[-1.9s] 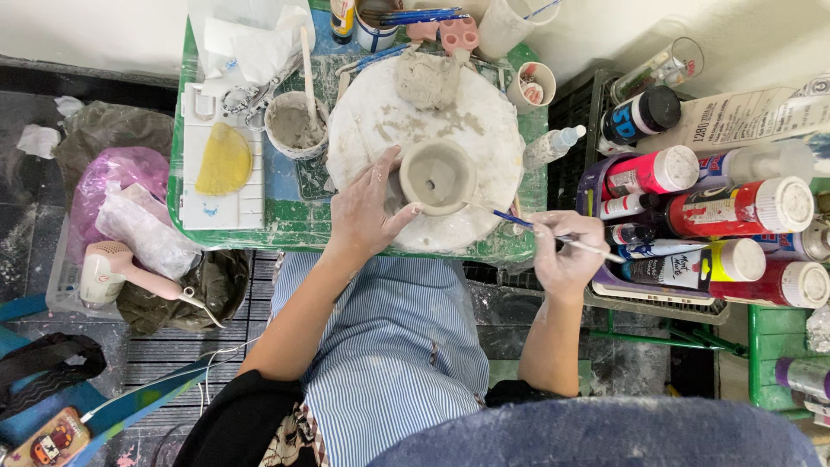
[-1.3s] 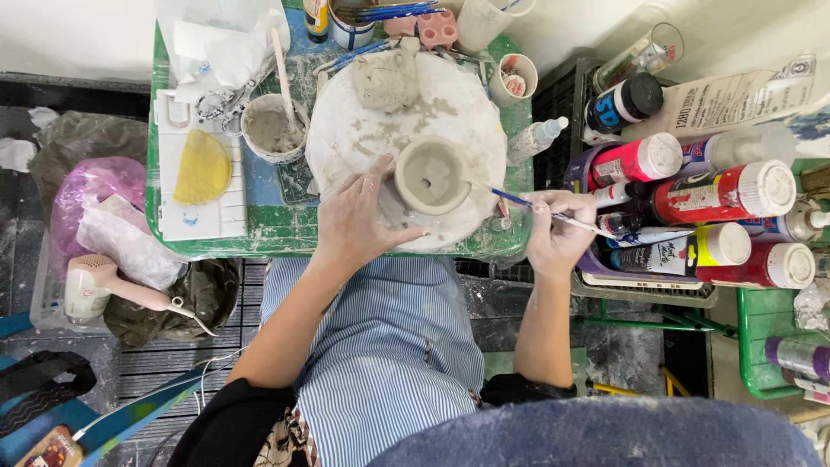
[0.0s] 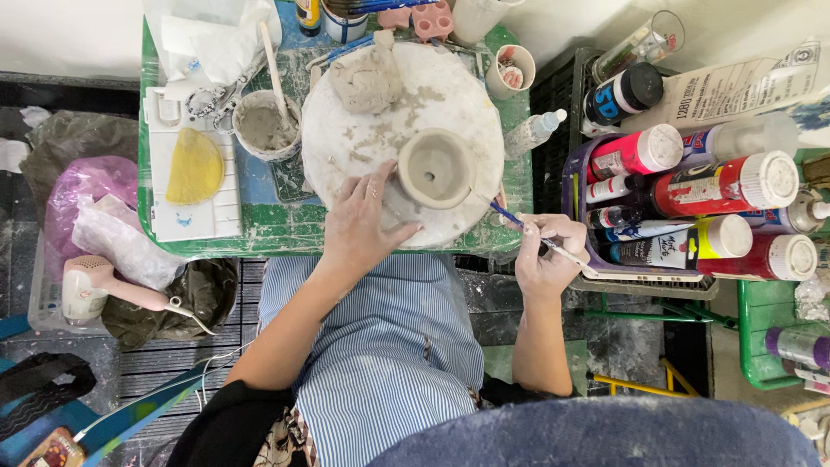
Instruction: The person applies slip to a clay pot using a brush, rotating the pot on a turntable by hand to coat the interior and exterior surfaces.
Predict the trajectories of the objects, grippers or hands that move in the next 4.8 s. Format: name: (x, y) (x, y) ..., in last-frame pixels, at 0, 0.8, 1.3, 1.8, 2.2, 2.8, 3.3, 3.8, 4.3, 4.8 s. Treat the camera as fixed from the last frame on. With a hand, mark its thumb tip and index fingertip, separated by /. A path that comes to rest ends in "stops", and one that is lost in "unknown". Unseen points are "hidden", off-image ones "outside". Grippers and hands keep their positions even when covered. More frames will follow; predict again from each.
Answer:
blue and white paintbrush: (534, 235) (575, 84) outside (533, 145) (552, 179) (533, 165) (564, 206) (541, 133) (555, 193) (574, 191)
small grey clay pot: (434, 169) (440, 166) (440, 166) (440, 166) (440, 166) (440, 166) (440, 166) (440, 166) (440, 166) (451, 154)
lump of grey clay: (366, 79) (352, 90) (352, 90) (352, 90) (352, 90) (352, 90) (352, 90) (352, 90) (352, 90) (338, 118)
left hand: (417, 228)/(386, 160) (369, 205)/(351, 157) (364, 208)/(345, 156) (367, 207)/(349, 154) (367, 208)/(349, 156) (373, 209)/(351, 158) (375, 210)/(353, 158) (379, 213)/(356, 161) (379, 214)/(356, 162) (396, 221)/(372, 173)
right hand: (531, 222)/(546, 228) (581, 79)/(593, 90) outside (550, 138)/(555, 134) (566, 169)/(570, 165) (534, 161)/(539, 154) (576, 196)/(579, 187) (561, 119)/(555, 112) (574, 185)/(570, 179) (592, 188)/(590, 174)

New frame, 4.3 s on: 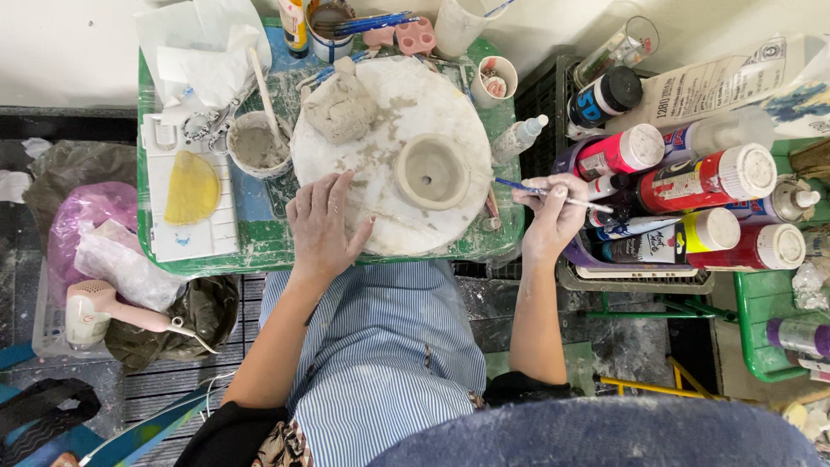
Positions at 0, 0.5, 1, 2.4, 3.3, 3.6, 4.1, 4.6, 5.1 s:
blue and white paintbrush: (542, 193) (560, 190) (527, 218) (460, 234) (511, 225) (525, 189) (539, 195) (505, 175) (568, 176)
small grey clay pot: (432, 171) (438, 161) (438, 158) (434, 133) (439, 135) (441, 139) stops
lump of grey clay: (340, 106) (327, 132) (324, 132) (332, 177) (336, 177) (333, 172) (324, 159) stops
left hand: (371, 222)/(346, 173) (389, 229)/(363, 183) (392, 233)/(362, 185) (381, 244)/(377, 223) (386, 246)/(380, 224) (378, 240)/(373, 222) (359, 226)/(354, 214) stops
right hand: (560, 185)/(556, 179) (577, 186)/(575, 173) (546, 219)/(542, 206) (475, 243)/(471, 226) (525, 225)/(513, 208) (556, 178)/(545, 165) (555, 197)/(556, 182) (510, 161)/(505, 149) (567, 165)/(578, 153)

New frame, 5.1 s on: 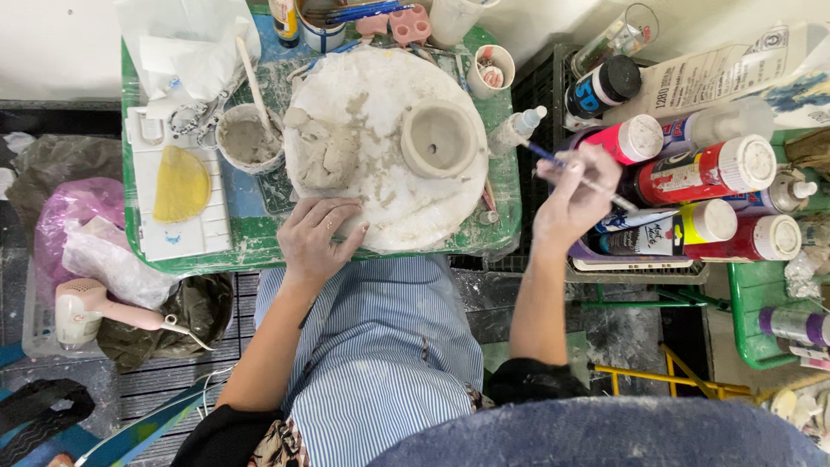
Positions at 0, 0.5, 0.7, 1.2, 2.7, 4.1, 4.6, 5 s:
blue and white paintbrush: (571, 170) (485, 223) (512, 261) (479, 206) (487, 218) (491, 183) stops
small grey clay pot: (438, 139) (438, 139) (438, 139) (438, 139) (436, 140) (436, 152) stops
left hand: (362, 221)/(354, 209) (367, 215)/(356, 209) (379, 221)/(362, 196) (444, 205)/(372, 124) (447, 189)/(382, 89) (444, 202)/(404, 76) (447, 205)/(415, 78) (404, 136)/(402, 46)
right hand: (570, 159)/(580, 147) (485, 216)/(487, 212) (520, 242)/(516, 236) (482, 180)/(495, 132) (485, 199)/(505, 145) (484, 169)/(476, 122) stops

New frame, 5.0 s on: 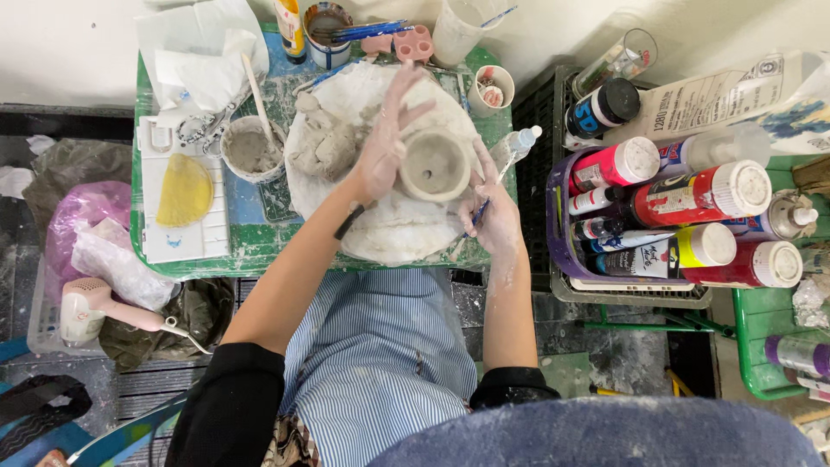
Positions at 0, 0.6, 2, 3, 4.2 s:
blue and white paintbrush: (490, 196) (490, 197) (488, 206) (479, 226) (435, 209)
small grey clay pot: (433, 165) (431, 165) (376, 180) (372, 180) (350, 163)
lump of grey clay: (322, 143) (322, 143) (396, 95) (397, 94) (431, 117)
left hand: (405, 147)/(406, 62) (408, 162)/(407, 76) (395, 225)/(347, 127) (390, 228)/(338, 126) (375, 214)/(315, 117)
right hand: (482, 185)/(475, 139) (480, 186)/(473, 142) (491, 198)/(487, 188) (485, 219)/(495, 200) (439, 204)/(445, 193)

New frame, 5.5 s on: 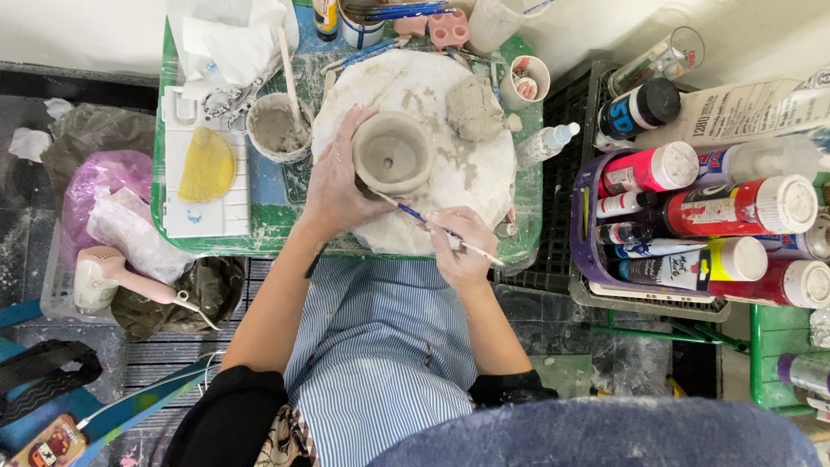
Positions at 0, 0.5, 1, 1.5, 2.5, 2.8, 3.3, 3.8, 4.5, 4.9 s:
blue and white paintbrush: (436, 227) (465, 254) (519, 234) (316, 159) (439, 192) (468, 224) (472, 234) (478, 243) (467, 233) (478, 231)
small grey clay pot: (393, 153) (391, 154) (394, 156) (368, 179) (368, 179) (368, 157) stops
left hand: (404, 208)/(354, 105) (408, 209)/(357, 105) (410, 211)/(361, 109) (262, 224)/(221, 185) (309, 216)/(281, 185) (390, 215)/(327, 136) (404, 201)/(334, 131) stops
right hand: (436, 225)/(435, 217) (456, 243)/(455, 240) (511, 227)/(512, 222) (300, 155)/(313, 150) (416, 182)/(420, 174) (456, 217)/(462, 211) (453, 221)/(458, 219) (456, 231)/(458, 227) (453, 229)/(459, 223) (464, 219)/(467, 213)

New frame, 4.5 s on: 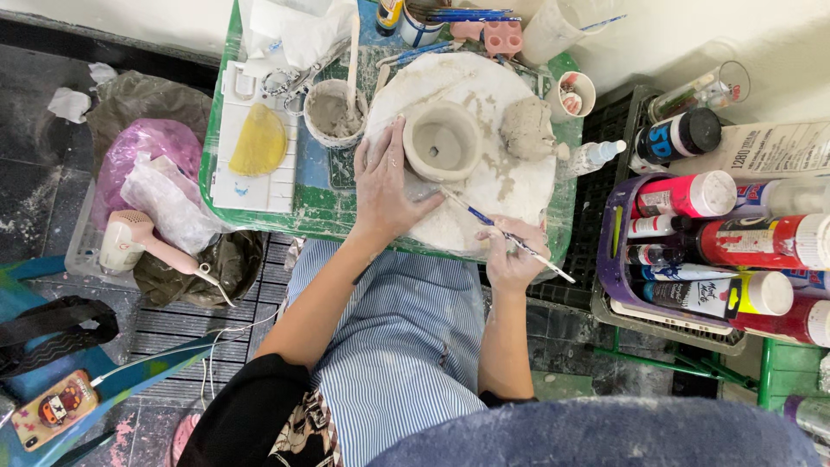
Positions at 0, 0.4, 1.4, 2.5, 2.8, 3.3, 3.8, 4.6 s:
blue and white paintbrush: (506, 233) (517, 232) (475, 224) (548, 213) (502, 230) (507, 222) (527, 222) (591, 192)
small grey clay pot: (442, 143) (442, 143) (446, 140) (454, 130) (458, 129) (459, 128) (456, 132) (455, 134)
lump of grey clay: (529, 128) (529, 128) (529, 128) (538, 145) stops
left hand: (442, 199)/(397, 120) (446, 197)/(395, 120) (443, 199)/(396, 118) (444, 197)/(400, 96) (459, 181)/(398, 97) (456, 181)/(389, 101) (455, 187)/(383, 96) (451, 196)/(381, 115)
right hand: (492, 228)/(499, 223) (505, 220)/(508, 214) (469, 219)/(476, 213) (539, 207)/(543, 200) (497, 222)/(494, 211) (501, 213)/(497, 202) (516, 214)/(509, 205) (595, 184)/(597, 184)

